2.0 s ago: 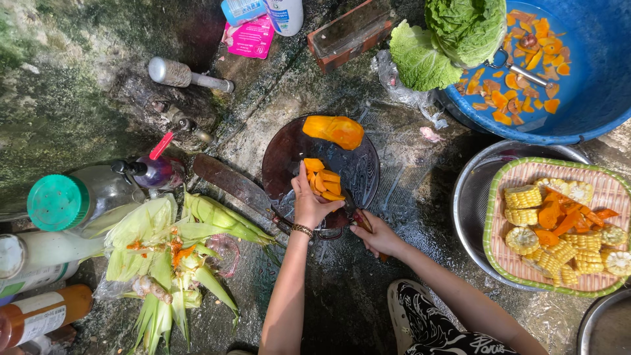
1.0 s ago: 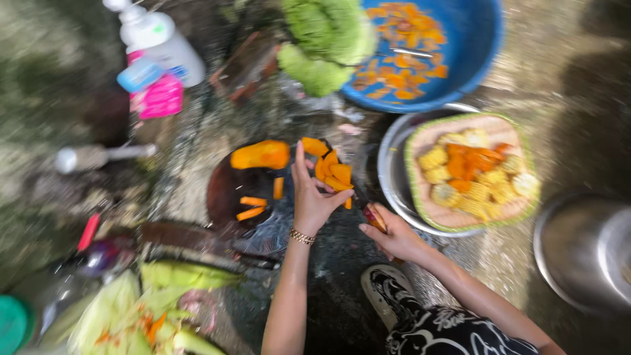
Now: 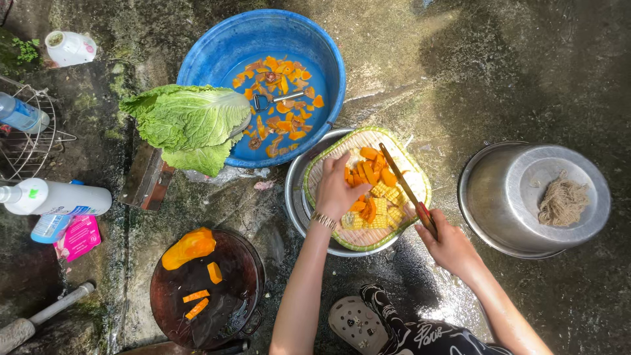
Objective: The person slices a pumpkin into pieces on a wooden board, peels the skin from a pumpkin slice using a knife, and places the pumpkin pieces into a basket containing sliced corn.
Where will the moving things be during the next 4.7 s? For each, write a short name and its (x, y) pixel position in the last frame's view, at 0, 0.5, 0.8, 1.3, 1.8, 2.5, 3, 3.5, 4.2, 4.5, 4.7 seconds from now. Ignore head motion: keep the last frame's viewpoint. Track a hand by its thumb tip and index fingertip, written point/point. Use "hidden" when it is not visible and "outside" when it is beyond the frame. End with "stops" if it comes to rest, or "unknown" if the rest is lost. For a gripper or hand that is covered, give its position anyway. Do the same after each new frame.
kitchen knife with wooden handle: (409, 192) (403, 189) (360, 201) (289, 260) (324, 227) (401, 124) (382, 114) (374, 118) (379, 119) (322, 151) (280, 223)
few small pumpkin slices: (201, 293) (201, 293) (201, 293) (221, 278) (228, 274) (368, 139) (367, 145) (357, 153) hidden hidden hidden
woven basket with sliced corn: (367, 189) (367, 189) (367, 189) (367, 189) (367, 189) (372, 185) (366, 192) (369, 193) (368, 193) (379, 196) (379, 196)
large peeled pumpkin chunk: (189, 248) (189, 248) (189, 248) (189, 248) (189, 248) (189, 248) (189, 248) (189, 248) (189, 248) (189, 248) (202, 235)
left hand: (370, 190)/(345, 157) (364, 201)/(340, 166) (234, 242)/(221, 240) (241, 268)/(208, 273) (234, 269)/(223, 270) (380, 142)/(366, 133) (375, 148)/(363, 149) (358, 156)/(343, 159) (336, 157)/(330, 150) (247, 222)/(244, 210) (210, 250)/(194, 231)
right hand: (417, 226)/(425, 220) (407, 219)/(416, 212) (370, 241)/(375, 226) (312, 288)/(312, 272) (337, 258)/(340, 243) (401, 168)/(411, 153) (388, 156)/(389, 141) (384, 161)/(382, 147) (388, 161)/(389, 151) (338, 205)/(336, 192) (303, 255)/(300, 240)

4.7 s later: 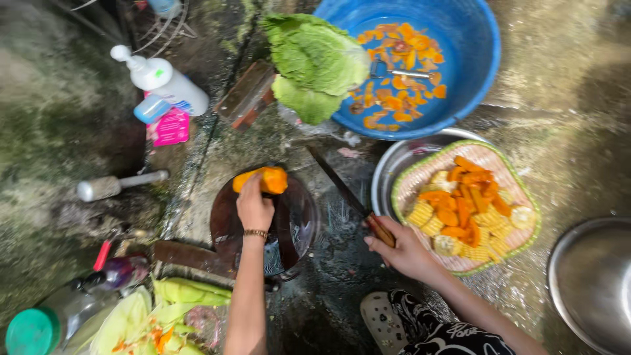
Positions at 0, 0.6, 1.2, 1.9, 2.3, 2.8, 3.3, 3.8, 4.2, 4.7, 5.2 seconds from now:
kitchen knife with wooden handle: (353, 200) (319, 226) (298, 249) (300, 256) (300, 253) (285, 254) (278, 251) (276, 249) (278, 266) (272, 251) (271, 260)
large peeled pumpkin chunk: (262, 180) (263, 235) (251, 243) (252, 258) (253, 246) (249, 254) (246, 254) (245, 257) (245, 264) stops
left hand: (265, 198)/(260, 173) (262, 237)/(259, 223) (243, 249)/(230, 239) (258, 287)/(252, 271) (259, 261)/(249, 247) (257, 265)/(250, 249) (258, 264)/(248, 249) (258, 264)/(247, 253) (259, 266)/(248, 257) (257, 272)/(242, 263) (254, 275)/(240, 262)
right hand: (367, 241)/(366, 225) (335, 260)/(333, 244) (317, 274)/(323, 263) (317, 274)/(322, 262) (322, 271)/(328, 263) (311, 276)/(316, 269) (300, 270)/(303, 260) (300, 270)/(304, 261) (305, 288)/(310, 284) (299, 275)/(304, 266) (295, 275)/(301, 271)

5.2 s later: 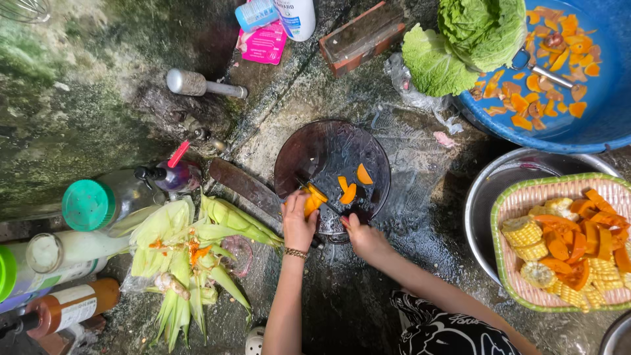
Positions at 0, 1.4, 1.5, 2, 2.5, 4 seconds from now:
kitchen knife with wooden handle: (329, 205) (340, 199) (344, 201) (312, 222) (197, 295) (179, 288)
large peeled pumpkin chunk: (311, 202) (298, 207) (292, 210) (205, 252) (165, 269) (168, 278)
left hand: (316, 213)/(309, 196) (282, 211)/(292, 189) (277, 207)/(293, 191) (188, 249)/(197, 239) (163, 280)/(144, 278) (167, 288)/(154, 287)
right hand: (349, 229)/(354, 227) (355, 229)/(360, 222) (354, 228)/(360, 225) (315, 236)/(309, 212) (216, 309)/(216, 293) (212, 292)/(211, 283)

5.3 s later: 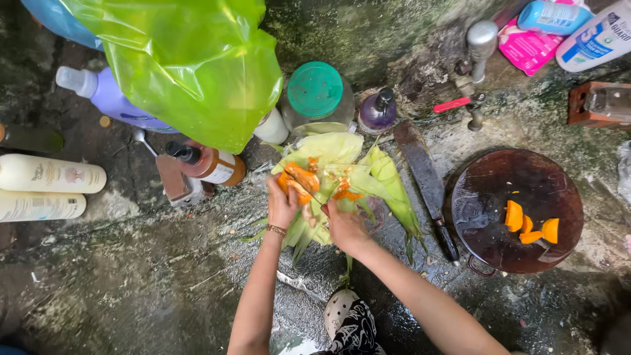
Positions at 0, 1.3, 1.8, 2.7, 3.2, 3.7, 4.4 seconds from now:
kitchen knife with wooden handle: (317, 200) (333, 187) (341, 210) (321, 220) (324, 226) (317, 217) (320, 215)
large peeled pumpkin chunk: (297, 183) (285, 187) (291, 194) (285, 188) (282, 186) (280, 183) (286, 186)
left hand: (290, 185)/(278, 173) (285, 189)/(273, 174) (273, 178)/(291, 166) (269, 173)/(288, 168) (267, 171)/(282, 163) (261, 172)/(279, 166) (268, 173)/(285, 170)
right hand: (332, 220)/(332, 207) (341, 213)/(348, 204) (356, 239)/(351, 212) (344, 238)/(331, 220) (346, 242)/(335, 227) (344, 237)/(332, 220) (346, 232)/(333, 216)

